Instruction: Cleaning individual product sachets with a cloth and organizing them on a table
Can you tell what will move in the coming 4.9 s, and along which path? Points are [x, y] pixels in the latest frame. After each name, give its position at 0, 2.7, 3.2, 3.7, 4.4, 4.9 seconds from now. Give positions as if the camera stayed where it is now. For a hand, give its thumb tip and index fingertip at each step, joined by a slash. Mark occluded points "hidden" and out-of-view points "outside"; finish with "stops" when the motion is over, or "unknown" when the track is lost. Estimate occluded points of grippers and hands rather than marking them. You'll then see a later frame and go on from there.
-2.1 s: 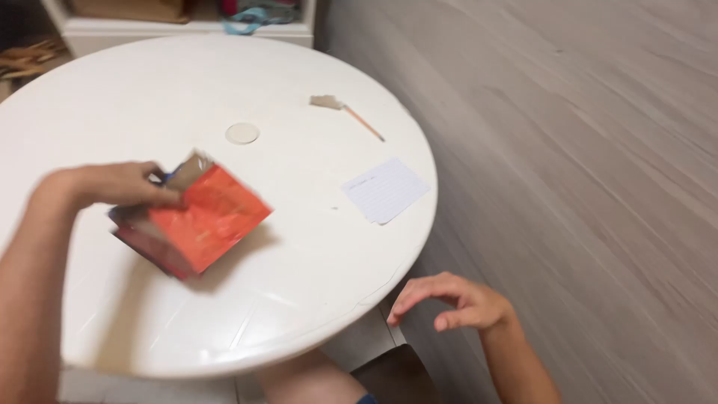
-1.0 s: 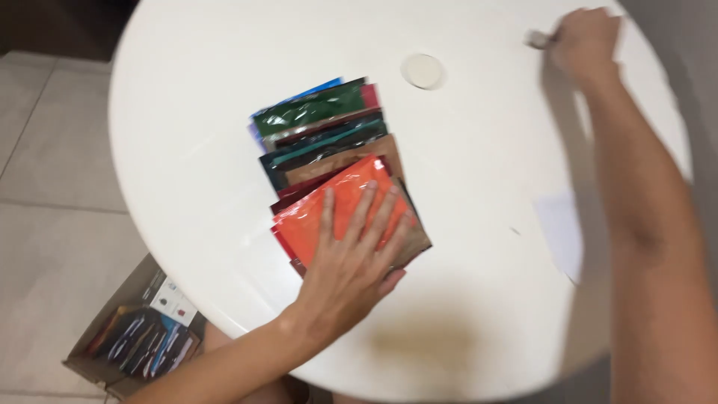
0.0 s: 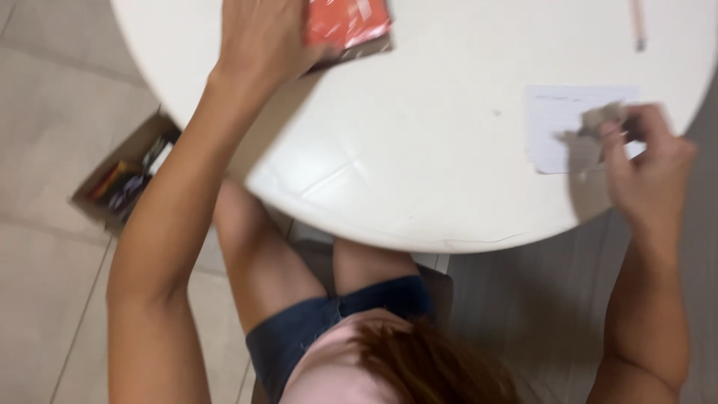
stack of assorted colored sachets: [337, 54] outside stops
orange sachet: [342, 22] [371, 155] [398, 154] [380, 148] [391, 137] [391, 137]
tan sachet: [365, 48] [331, 49] stops
small beige cloth: [604, 119] hidden hidden outside hidden hidden
left hand: [323, 40]/[288, 22] [364, 197]/[378, 175] [388, 207]/[405, 179] [372, 204]/[387, 173] [381, 193]/[397, 157] [379, 205]/[399, 168]

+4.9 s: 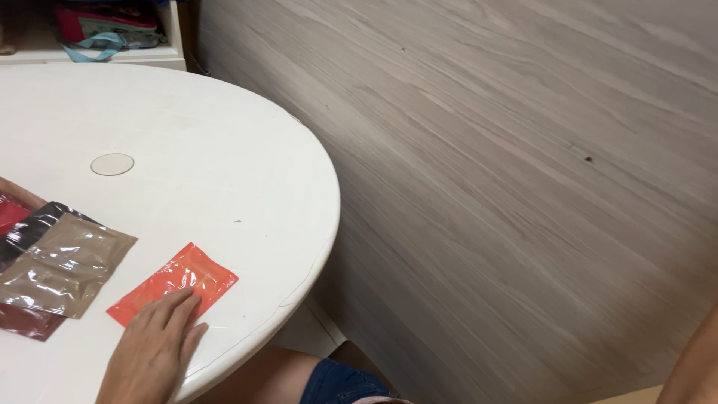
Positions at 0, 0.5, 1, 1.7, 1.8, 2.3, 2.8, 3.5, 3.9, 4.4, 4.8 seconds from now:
orange sachet: [175, 290] [163, 299] [161, 309] [169, 302] [165, 305] [164, 300] [166, 307] [168, 301] [196, 341] [176, 305] [192, 320]
small beige cloth: hidden [281, 202] [172, 312] [213, 347] [233, 334] [203, 295] [111, 275] [205, 292] [279, 224] [185, 288] [167, 284]
left hand: [204, 329]/[195, 295] [202, 327]/[182, 309] [198, 345]/[164, 339] [161, 368]/[161, 344] [153, 363]/[154, 340] [209, 343]/[192, 323] [220, 347]/[199, 326] [212, 340]/[193, 327] [257, 373]/[200, 300] [170, 323]/[162, 290] [158, 383]/[221, 308]

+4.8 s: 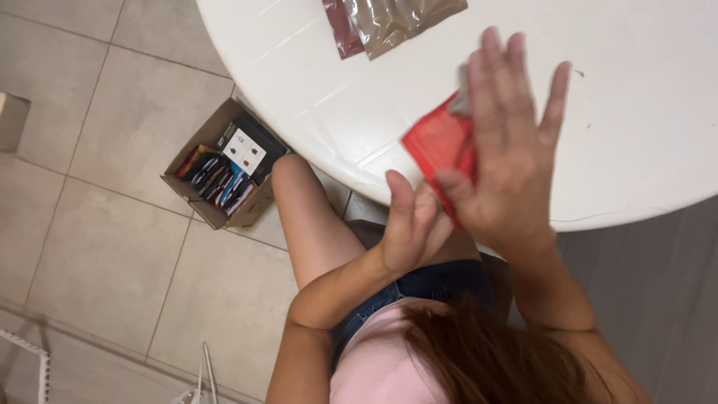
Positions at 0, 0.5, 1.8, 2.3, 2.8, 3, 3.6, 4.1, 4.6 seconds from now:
orange sachet: [447, 144] [425, 120] outside outside outside outside stops
tan sachet: [406, 20] [406, 20] [406, 20] [406, 20] [406, 20] [406, 20] outside [492, 132] [462, 113]
small beige cloth: [462, 92] [440, 160] outside outside outside outside [612, 31] [554, 88] [445, 130]
left hand: [382, 172]/[479, 160] [339, 182]/[400, 104] unknown
right hand: [423, 190]/[437, 90] [427, 228]/[443, 147] outside outside outside outside [615, 19]/[609, 11] [571, 91]/[585, 84] [426, 204]/[433, 159]

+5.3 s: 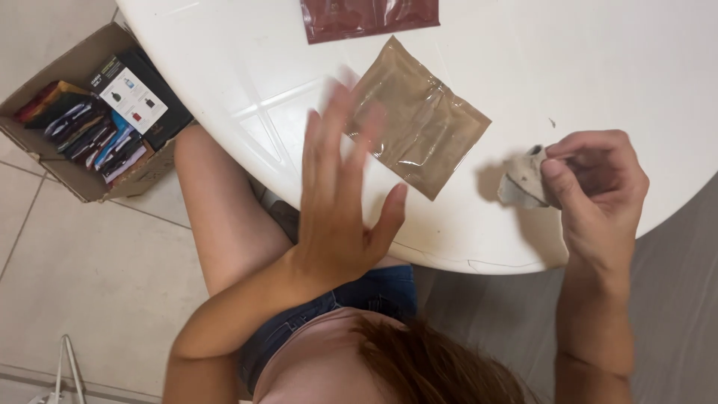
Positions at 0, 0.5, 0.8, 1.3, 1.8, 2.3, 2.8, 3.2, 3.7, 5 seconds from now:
tan sachet: [417, 118] [401, 112] [403, 107] [405, 93] [391, 94] [408, 116] [471, 140] [432, 117] [425, 124] [419, 98]
small beige cloth: [527, 180] [467, 131] [472, 136] [401, 156] [390, 126] [453, 162] [554, 185] [516, 158] [439, 90] [470, 91]
left hand: [399, 180]/[378, 114] [409, 215]/[421, 179] [402, 216]/[420, 176] [405, 208]/[413, 184] [404, 215]/[413, 182] [429, 235]/[420, 183] [421, 145]/[416, 119] [412, 117]/[400, 77] [410, 152]/[397, 141] [435, 209]/[426, 162]
right hand: [544, 159]/[560, 153] [459, 190]/[462, 126] [465, 174]/[467, 120] [421, 176]/[397, 155] [410, 178]/[375, 130] [458, 184]/[467, 175] [509, 176]/[513, 174] [520, 184]/[533, 144] [441, 73]/[462, 25] [537, 116]/[492, 111]

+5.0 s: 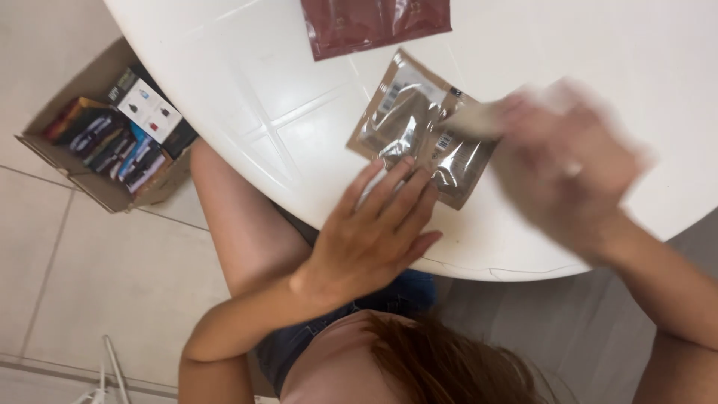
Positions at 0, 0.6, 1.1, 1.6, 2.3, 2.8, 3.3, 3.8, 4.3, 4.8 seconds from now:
tan sachet: [424, 127] [428, 134] [436, 138] [398, 168] [555, 222] outside outside stops
reddish-brown sachet: [376, 22] [376, 22] [376, 22] [376, 22] [376, 22] [376, 22] [376, 22] [422, 58] [454, 156] [456, 151]
small beige cloth: [477, 119] [483, 132] [544, 135] [544, 135] [544, 135] [544, 135] [544, 135] [562, 136] [454, 170] [458, 161]
left hand: [445, 232]/[435, 185] [419, 222]/[433, 190] [423, 222]/[434, 188] [397, 244]/[397, 213] [484, 275]/[491, 228] [473, 218]/[484, 184] [431, 147]/[433, 129] [385, 133]/[410, 109] [422, 203]/[427, 193] [419, 211]/[427, 193]
right hand: [549, 145]/[500, 141] [481, 194]/[484, 161] outside outside [590, 202]/[586, 182] outside [638, 77]/[658, 46] [581, 142]/[588, 135] [467, 195]/[456, 184] [466, 229]/[454, 193]

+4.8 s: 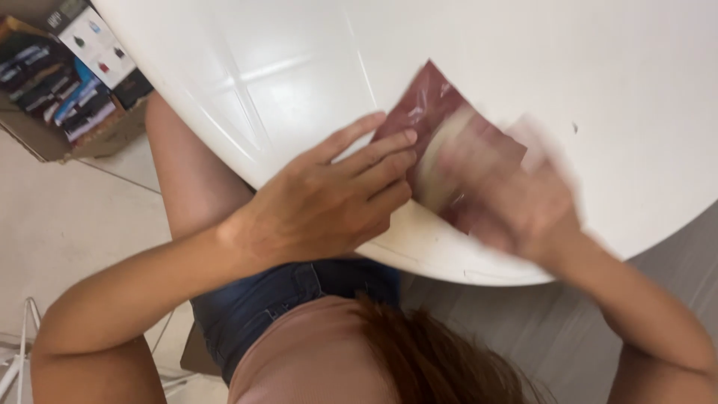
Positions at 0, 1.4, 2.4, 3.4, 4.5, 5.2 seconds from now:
reddish-brown sachet: [443, 140] [457, 168] [413, 143] outside hidden hidden
black sachet: outside outside outside outside outside [332, 248]
small beige cloth: [443, 151] [466, 96] [481, 68] [476, 174] [476, 174] [459, 179]
left hand: [394, 201]/[406, 183] [437, 279]/[451, 201] [349, 143]/[468, 73] [538, 285]/[569, 218] [516, 276]/[560, 258] [340, 312]/[387, 170]
right hand: [440, 226]/[434, 186] [464, 119]/[454, 104] [448, 222]/[438, 130] outside outside [444, 206]/[454, 181]

